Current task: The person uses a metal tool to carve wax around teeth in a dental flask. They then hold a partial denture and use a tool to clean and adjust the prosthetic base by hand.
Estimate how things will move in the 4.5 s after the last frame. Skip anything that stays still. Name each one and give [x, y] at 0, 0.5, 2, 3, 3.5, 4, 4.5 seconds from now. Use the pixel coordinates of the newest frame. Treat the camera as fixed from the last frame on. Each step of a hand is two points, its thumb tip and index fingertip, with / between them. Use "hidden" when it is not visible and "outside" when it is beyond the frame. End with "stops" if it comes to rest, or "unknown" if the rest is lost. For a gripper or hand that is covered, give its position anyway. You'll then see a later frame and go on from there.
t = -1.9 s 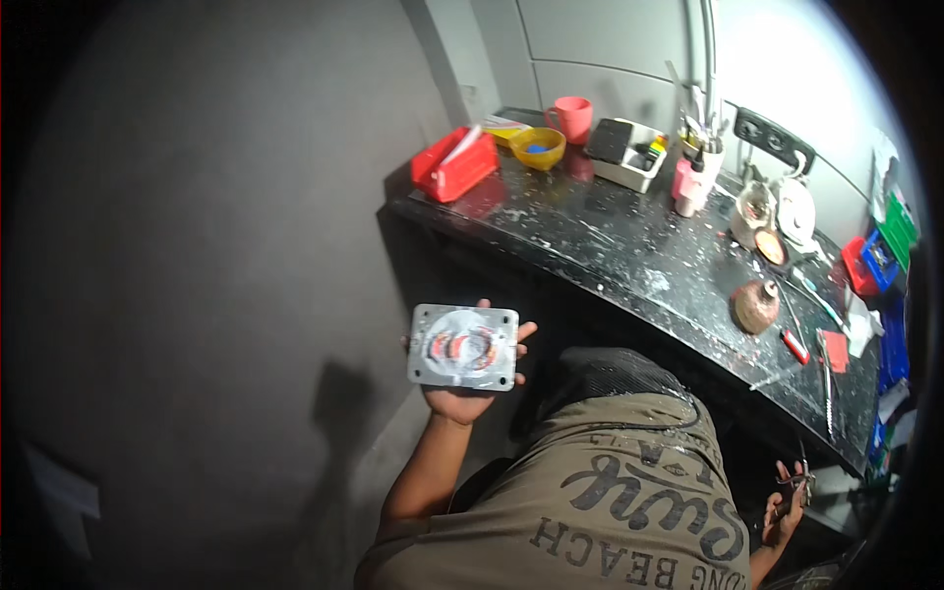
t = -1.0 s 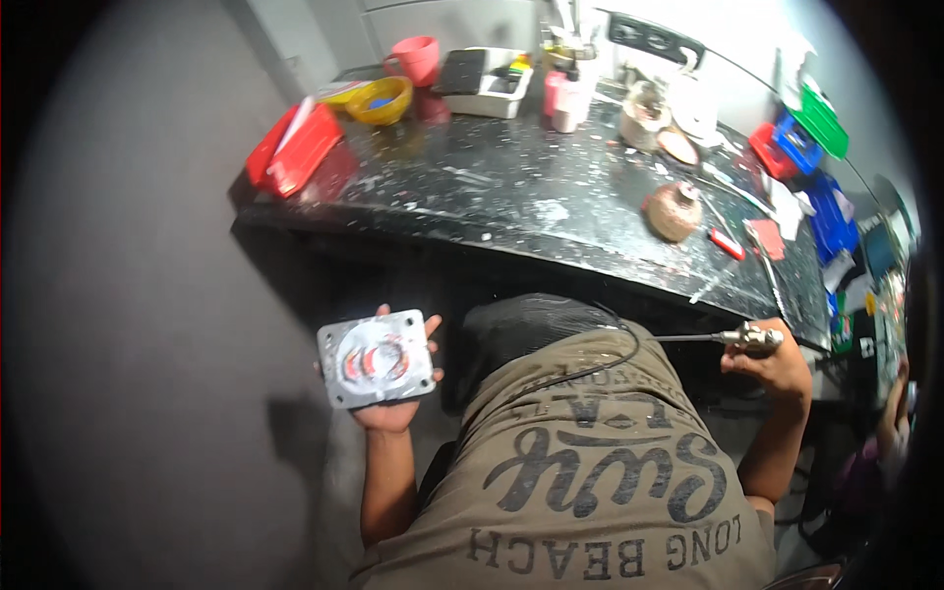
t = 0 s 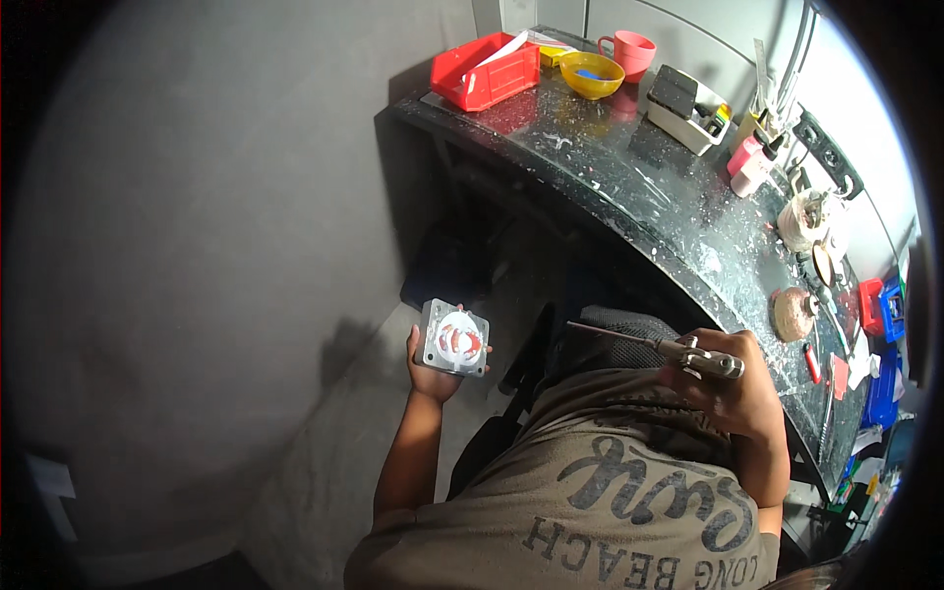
metal dental flask with wax dentures: [454, 339] [487, 333] [509, 335] [490, 315] [495, 314] [504, 309] [467, 307]
metal air blow gun: [696, 357] [670, 371] [547, 375] [584, 348] [584, 348] [580, 338] [654, 391]
left hand: [408, 318]/[459, 303] [423, 312]/[502, 286] [450, 314]/[529, 286] [522, 335]/[486, 273] [528, 338]/[494, 275] [535, 339]/[504, 271] [408, 298]/[472, 257]
right hand: [666, 380]/[678, 368] [643, 383]/[655, 370] [564, 371]/[569, 344] [594, 356]/[598, 335] [600, 346]/[604, 335] [601, 338]/[604, 327] [636, 413]/[644, 385]

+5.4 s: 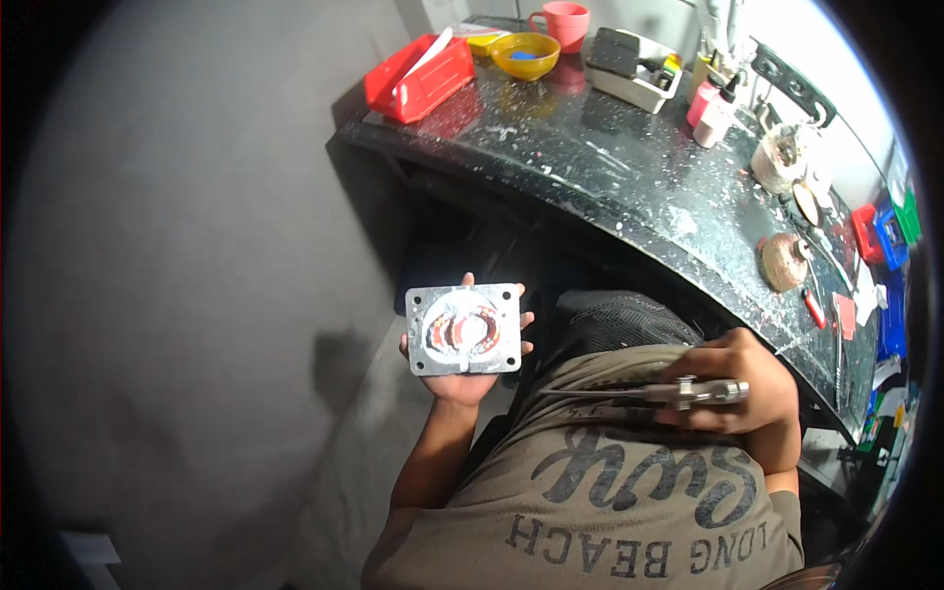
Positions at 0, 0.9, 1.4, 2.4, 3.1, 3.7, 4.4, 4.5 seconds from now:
metal dental flask with wax dentures: [463, 329] [643, 184] [684, 187] [682, 201] [730, 230] [733, 235] [731, 235] [726, 237]
metal air blow gun: [696, 392] [789, 422] hidden hidden hidden hidden hidden hidden
flat-handled metal scalpel: [791, 322] [791, 322] [791, 322] [780, 365] [744, 285] [735, 287] [727, 282] [724, 282]
left hand: [395, 335]/[470, 270] [591, 139]/[658, 137] [639, 121]/[705, 132] [635, 150]/[679, 138] [726, 277]/[681, 137] [725, 327]/[685, 148] [711, 350]/[684, 159] [713, 347]/[664, 156]
right hand: [684, 417]/[668, 374] [779, 407]/[780, 423] [802, 407]/[807, 422] [788, 363]/[791, 356] [745, 296]/[757, 299] [736, 300]/[750, 309] [737, 288]/[737, 305] [733, 291]/[736, 305]

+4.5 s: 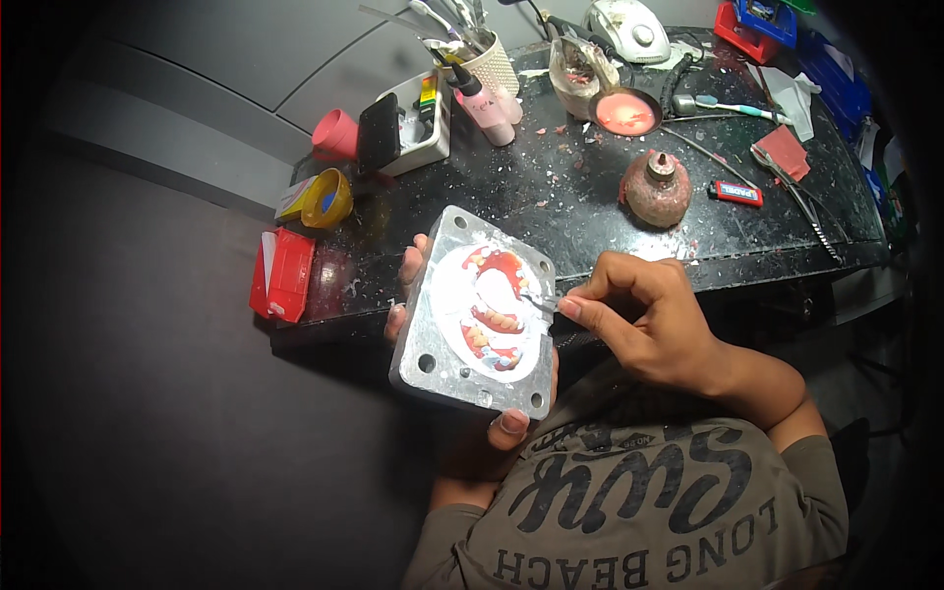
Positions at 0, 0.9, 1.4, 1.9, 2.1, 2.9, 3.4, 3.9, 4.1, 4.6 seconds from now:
metal dental flask with wax dentures: [478, 311] [468, 318] [465, 343] [487, 325] [493, 320] [483, 273] [497, 285] [491, 289] [488, 290] [479, 304]
flat-handled metal scalpel: [556, 304] [578, 295] [587, 354] [570, 334] [567, 338] [702, 339] [656, 373] [646, 376] [632, 382] [668, 309]
left hand: [506, 431]/[376, 298] [458, 401]/[383, 269] [371, 354]/[411, 248] [363, 399]/[446, 239] [376, 403]/[441, 242] [375, 309]/[517, 202] [409, 362]/[494, 218] [423, 354]/[501, 218] [429, 347]/[494, 225] [473, 369]/[451, 244]
right hand: [570, 307]/[590, 311] [589, 300]/[616, 308] [595, 354]/[621, 338] [579, 341]/[615, 340] [582, 344]/[616, 338] [679, 343]/[644, 303] [601, 361]/[591, 335] [585, 361]/[574, 332] [576, 358]/[570, 328] [605, 298]/[603, 271]

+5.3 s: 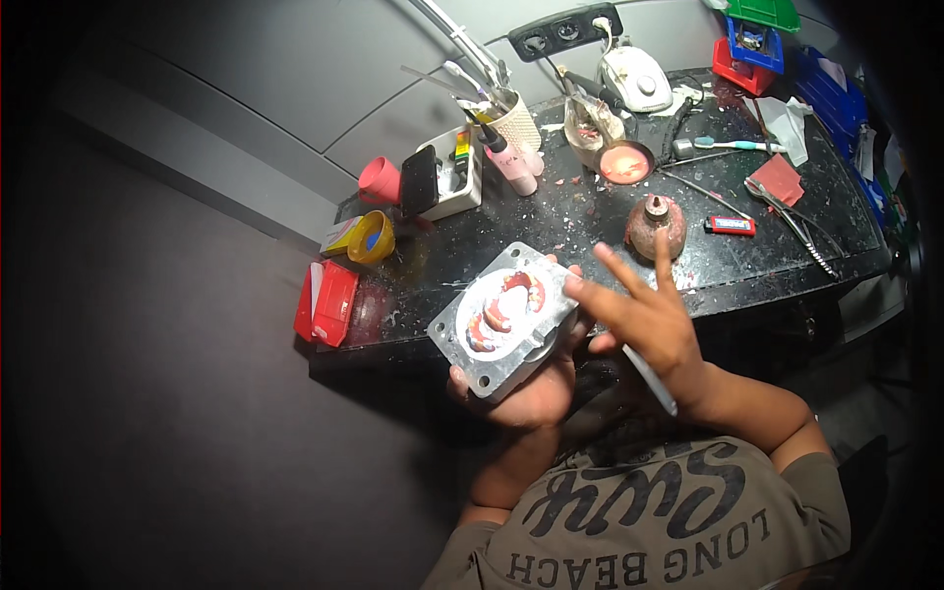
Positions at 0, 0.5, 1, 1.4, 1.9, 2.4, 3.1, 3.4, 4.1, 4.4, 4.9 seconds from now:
metal dental flask with wax dentures: [504, 319] [524, 322] [587, 352] [584, 359] [588, 366] [603, 397] [593, 368] [572, 359] [462, 415] [450, 458] [463, 457]
metal air blow gun: hidden hidden hidden hidden hidden hidden hidden [810, 324] [796, 342] [830, 315] [686, 427]
flat-handled metal scalpel: [639, 364] [680, 342] [685, 363] [654, 398] [667, 399] [716, 424] [758, 241] [739, 210] stops
left hand: [428, 369]/[496, 265] [432, 329]/[513, 261] [492, 308]/[585, 286] [503, 307]/[598, 288] [521, 306]/[610, 291] [554, 309]/[636, 307] [531, 301]/[666, 328] [512, 297]/[631, 292] [393, 401]/[456, 341] [393, 461]/[435, 387] [418, 465]/[449, 390]
right hand: [586, 341]/[572, 294] [615, 352]/[608, 321] [612, 375]/[599, 357] [585, 380]/[573, 366] [608, 381]/[587, 360] [657, 397]/[627, 372] [771, 199]/[744, 247] [803, 345]/[822, 348] [779, 342]/[786, 342] [816, 326]/[823, 289] [657, 447]/[671, 424]

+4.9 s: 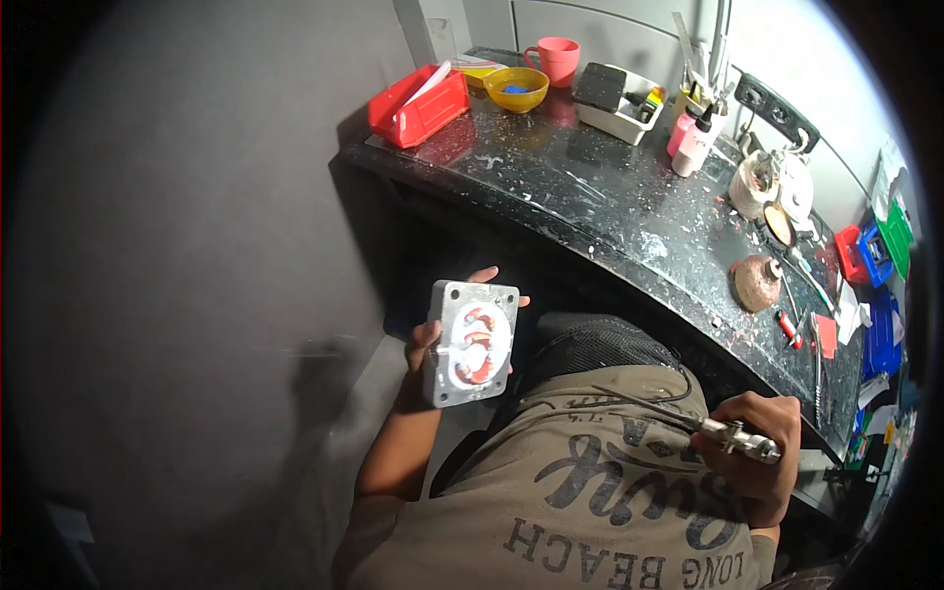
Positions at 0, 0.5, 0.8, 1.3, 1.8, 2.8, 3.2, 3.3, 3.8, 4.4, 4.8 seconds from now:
metal dental flask with wax dentures: [472, 342] [483, 332] [556, 279] [660, 246] [689, 285] [655, 292] [634, 242] [640, 238] [645, 253] [693, 287] [688, 286]
metal air blow gun: [730, 437] [710, 424] [767, 425] [775, 454] [777, 445] [773, 401] [774, 441] [770, 444] [767, 436] [775, 448] [765, 441]
left hand: [428, 319]/[495, 266] [433, 298]/[500, 250] [495, 253]/[553, 192] [642, 278]/[655, 158] [674, 351]/[680, 182] [627, 330]/[659, 196] [606, 271]/[631, 161] [612, 269]/[636, 159] [608, 266]/[649, 170] [627, 300]/[711, 170] [612, 288]/[714, 187]
right hand: [694, 442]/[720, 427] [686, 450]/[695, 416] [746, 433]/[753, 427] [761, 451]/[763, 451] [765, 453]/[771, 437] [759, 411]/[764, 401] [752, 439]/[758, 443] [759, 437]/[762, 443] [754, 430]/[755, 429] [770, 430]/[768, 441] [758, 435]/[758, 445]

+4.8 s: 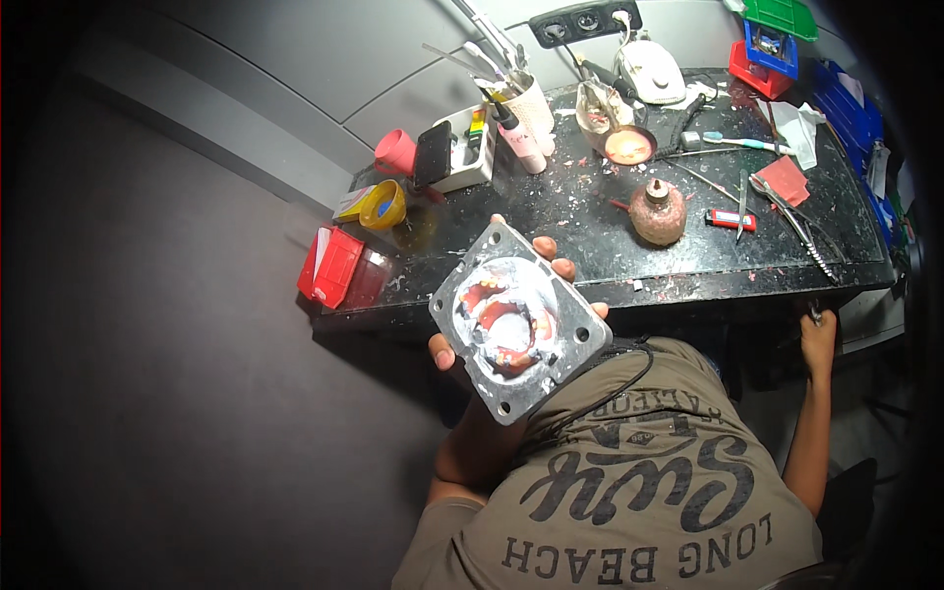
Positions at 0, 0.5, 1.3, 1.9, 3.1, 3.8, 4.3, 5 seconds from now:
metal dental flask with wax dentures: [519, 322] [536, 309] [571, 312] [586, 320] [581, 325] [584, 331] [582, 341] [590, 351]
flat-handled metal scalpel: [742, 204] [742, 204] [744, 217] [684, 304] [616, 328] [668, 275] [747, 268] [697, 374]
left hand: [445, 374]/[501, 213] [467, 331]/[547, 238] [476, 270]/[565, 250] [625, 359]/[604, 290] [548, 315]/[581, 274] [507, 272]/[610, 276] [522, 276]/[616, 286] [531, 283]/[622, 290]
right hand: [804, 313]/[810, 321] [802, 305]/[813, 303] [759, 227]/[745, 214] [683, 315]/[689, 295] [639, 344]/[628, 320] [687, 273]/[675, 215] [748, 280]/[720, 274] [634, 380]/[623, 358]

